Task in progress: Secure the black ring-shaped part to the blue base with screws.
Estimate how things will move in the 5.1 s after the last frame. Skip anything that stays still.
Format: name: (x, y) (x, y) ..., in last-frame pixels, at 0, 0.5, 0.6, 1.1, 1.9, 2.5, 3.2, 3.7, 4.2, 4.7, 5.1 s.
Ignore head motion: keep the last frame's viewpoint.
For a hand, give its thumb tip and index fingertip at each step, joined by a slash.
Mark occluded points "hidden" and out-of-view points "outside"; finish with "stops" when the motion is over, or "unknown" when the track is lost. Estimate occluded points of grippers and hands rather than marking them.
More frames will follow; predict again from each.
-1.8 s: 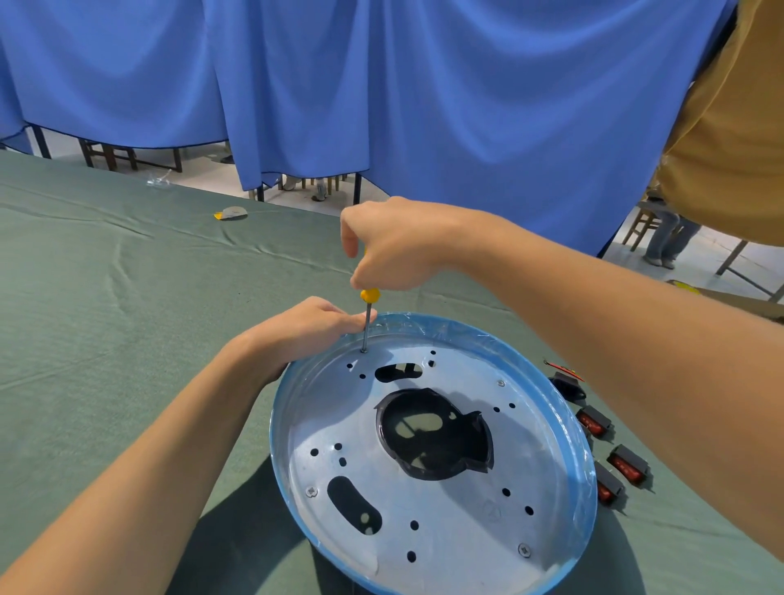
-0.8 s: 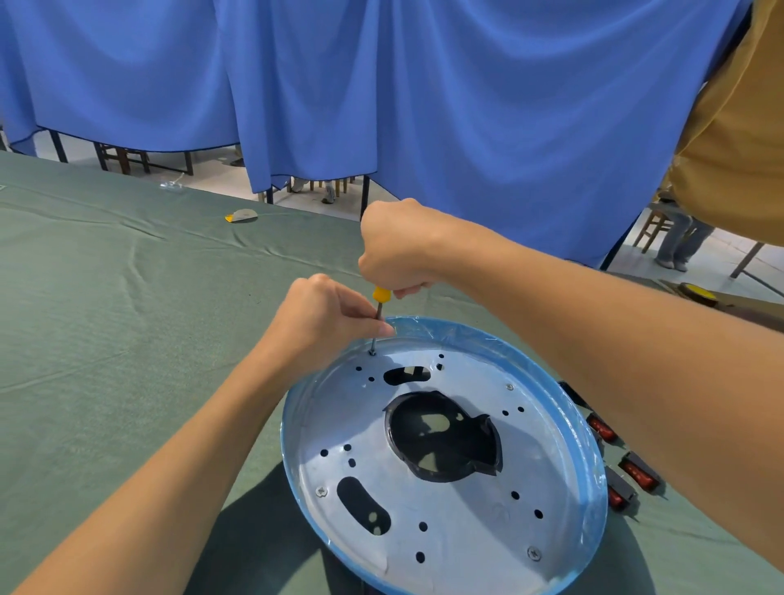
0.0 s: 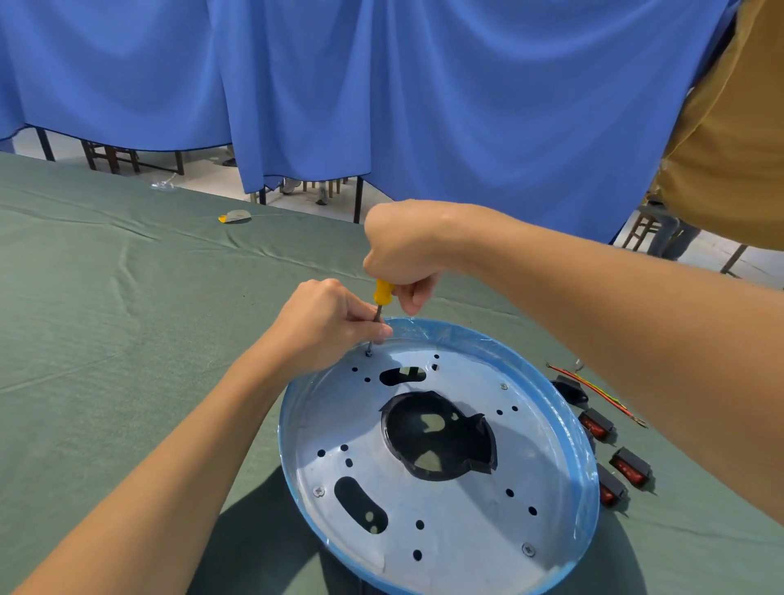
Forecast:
left hand: (389, 328)/(380, 340) (382, 330)/(386, 339) (381, 330)/(386, 341) (380, 329)/(388, 343) (381, 329)/(391, 333) (386, 329)/(388, 327) (380, 323)/(384, 331) (381, 321)/(391, 335) (382, 319)/(392, 326) (389, 325)/(390, 327) (386, 319)/(382, 316)
right hand: (382, 264)/(395, 287) (378, 265)/(389, 281) (385, 256)/(390, 275) (369, 288)/(388, 272) (362, 287)/(385, 284) (361, 261)/(384, 267) (349, 255)/(379, 254) (358, 265)/(369, 264) (370, 263)/(387, 264) (369, 240)/(389, 243) (344, 252)/(379, 251)

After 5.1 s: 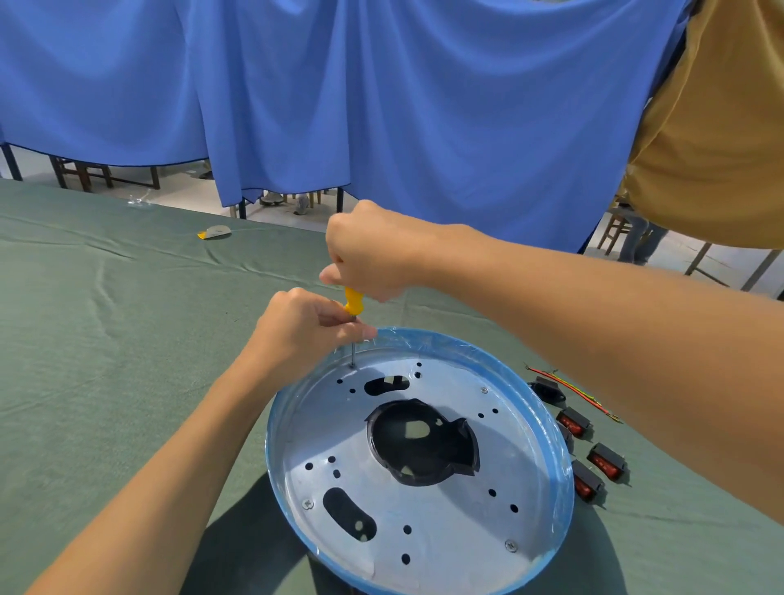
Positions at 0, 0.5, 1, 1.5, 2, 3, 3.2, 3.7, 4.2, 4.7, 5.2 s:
left hand: (368, 331)/(365, 328) (367, 341)/(367, 333) (363, 335)/(368, 344) (362, 336)/(372, 340) (363, 339)/(365, 327) (359, 340)/(364, 340) (367, 342)/(365, 344) (360, 339)/(364, 337) (362, 339)/(374, 339) (364, 340)/(368, 335) (358, 337)/(369, 337)
right hand: (325, 268)/(359, 266) (337, 267)/(372, 274) (323, 285)/(351, 275) (344, 287)/(356, 280) (331, 280)/(359, 281) (342, 293)/(366, 285) (327, 286)/(371, 290) (343, 287)/(353, 285) (343, 284)/(360, 279) (333, 282)/(373, 289) (339, 287)/(347, 278)

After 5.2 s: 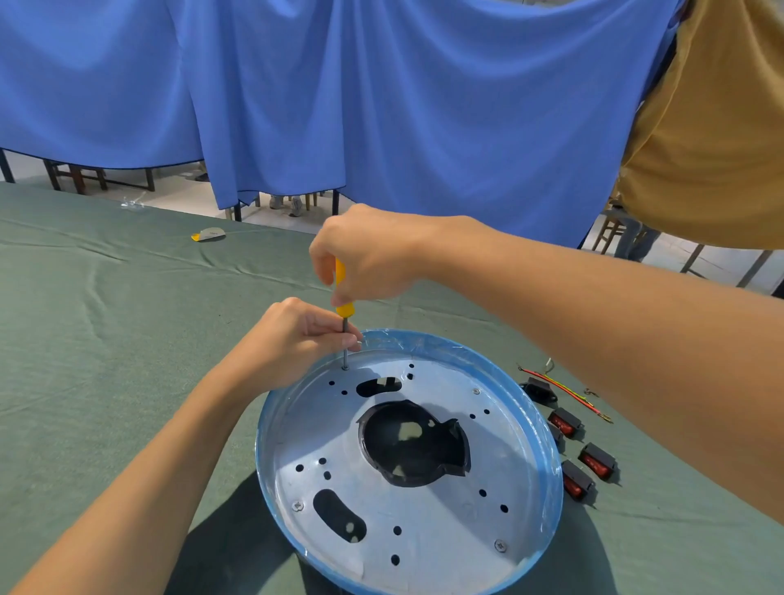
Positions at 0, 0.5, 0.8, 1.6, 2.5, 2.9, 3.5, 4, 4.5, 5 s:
yellow-handled screwdriver: (345, 309) (351, 312) (337, 309) (345, 319) (353, 312) (348, 323) (352, 327) (348, 321) (389, 312) (594, 391)
left hand: (350, 338)/(361, 338) (350, 336)/(354, 333) (355, 343)/(358, 341) (357, 342)/(364, 346) (359, 344)/(363, 345) (357, 347)/(363, 350) (356, 350)/(363, 359) (357, 343)/(360, 354) (354, 341)/(364, 323) (340, 359)/(334, 377)
right hand: (330, 288)/(339, 280) (333, 303)/(362, 287) (339, 314)/(345, 294) (340, 295)/(340, 293) (341, 295)/(364, 307) (339, 300)/(342, 302) (341, 309)/(362, 310) (333, 283)/(352, 277) (383, 284)/(405, 305) (572, 376)/(584, 395)

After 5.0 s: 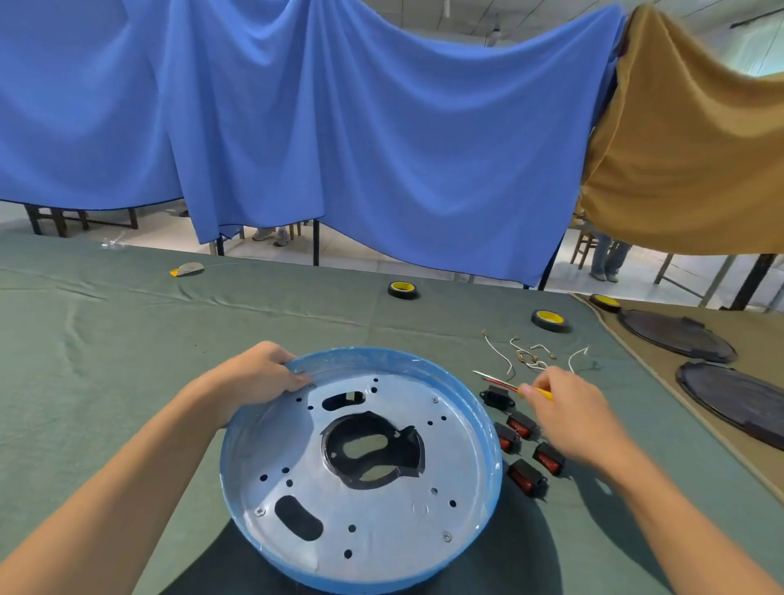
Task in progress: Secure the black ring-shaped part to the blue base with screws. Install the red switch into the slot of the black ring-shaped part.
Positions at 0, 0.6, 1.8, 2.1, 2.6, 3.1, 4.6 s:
yellow-handled screwdriver: (539, 393) (559, 427) (573, 441) stops
blue round base with black ring: (361, 466) (395, 404) (383, 337) (386, 355) (376, 354) (373, 353) (384, 361)
left hand: (308, 379)/(302, 396) (321, 337)/(317, 353) (396, 342)/(410, 326) (403, 397)/(401, 373) (380, 389)/(381, 343) (432, 347)/(411, 350) (425, 368)/(404, 373)
right hand: (523, 381)/(535, 398) (556, 393)/(560, 405) (459, 302)/(436, 315) (431, 337)/(415, 362) (401, 396)/(423, 399) (419, 417)/(412, 416) (516, 409)/(519, 413)

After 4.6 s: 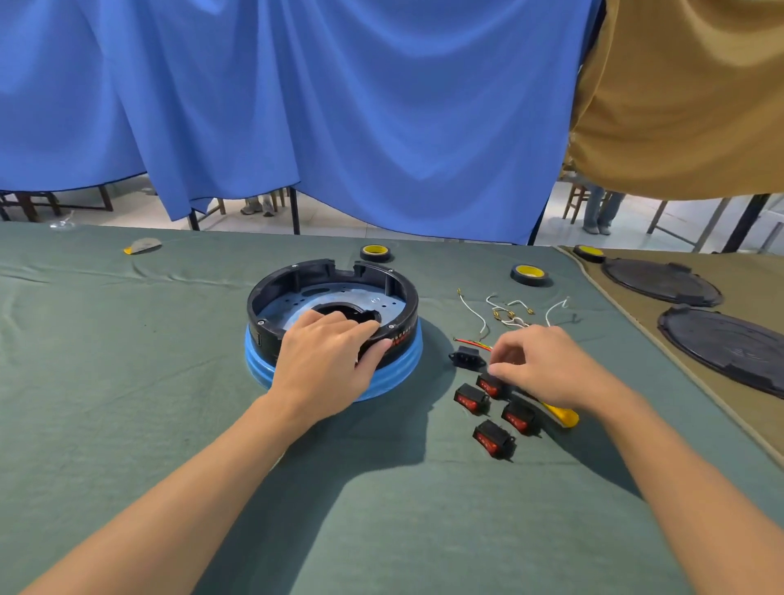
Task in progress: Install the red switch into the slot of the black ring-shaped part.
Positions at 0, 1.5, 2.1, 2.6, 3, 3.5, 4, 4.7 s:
blue round base with black ring: (333, 328) (335, 339) (347, 345) (340, 346) (339, 351) (341, 357) (344, 356) (349, 348)
red rocker switch in black housing: (492, 385) (428, 355) (429, 359) (391, 361) (387, 356) (393, 362) (395, 360) (396, 352)
left hand: (382, 332)/(364, 339) (432, 365)/(414, 332) (363, 343)/(352, 313) (371, 349)/(356, 340) (376, 339)/(362, 335) (393, 342)/(376, 338) (390, 333)/(375, 332) (390, 355)/(369, 336)
right hand: (486, 369)/(488, 373) (455, 333)/(422, 338) (429, 364)/(423, 342) (387, 362)/(389, 345) (384, 364)/(387, 348) (400, 345)/(391, 343) (395, 343)/(412, 348) (405, 359)/(405, 349)

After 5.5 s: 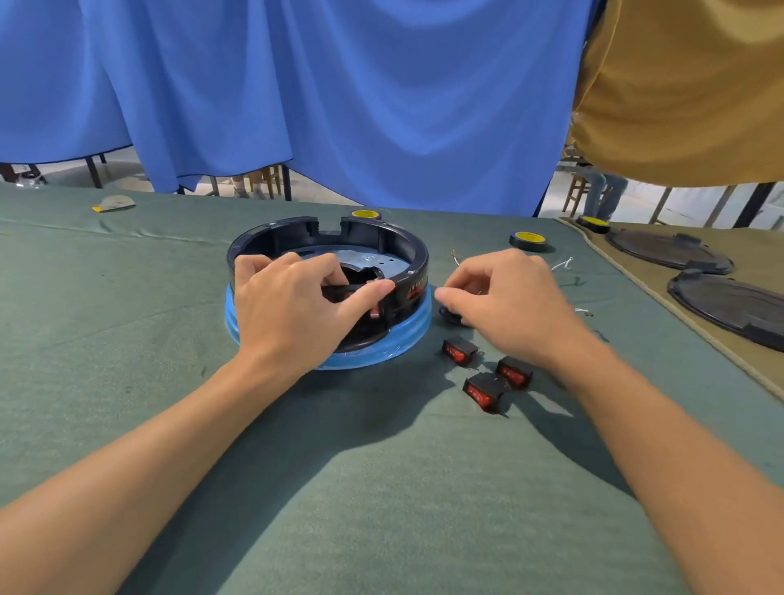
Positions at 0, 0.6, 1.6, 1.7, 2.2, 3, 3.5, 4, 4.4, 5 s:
red rocker switch in black housing: (514, 373) (515, 373) (488, 307) (470, 293) (402, 309) (386, 313) (382, 312) (391, 314) (393, 315) (390, 307)
left hand: (392, 274)/(342, 298) (375, 285)/(355, 283) (357, 294)/(346, 272) (351, 288)/(339, 271) (371, 289)/(360, 308) (365, 274)/(355, 308) (387, 286)/(381, 284) (388, 279)/(375, 291) (388, 287)/(371, 294) (398, 309)/(372, 293)
right hand: (435, 288)/(440, 301) (487, 368)/(488, 353) (482, 305)/(472, 285) (465, 296)/(462, 268) (392, 320)/(404, 303) (380, 328)/(396, 313) (393, 308)/(382, 290) (406, 299)/(394, 293) (402, 317)/(396, 295) (408, 317)/(393, 300)

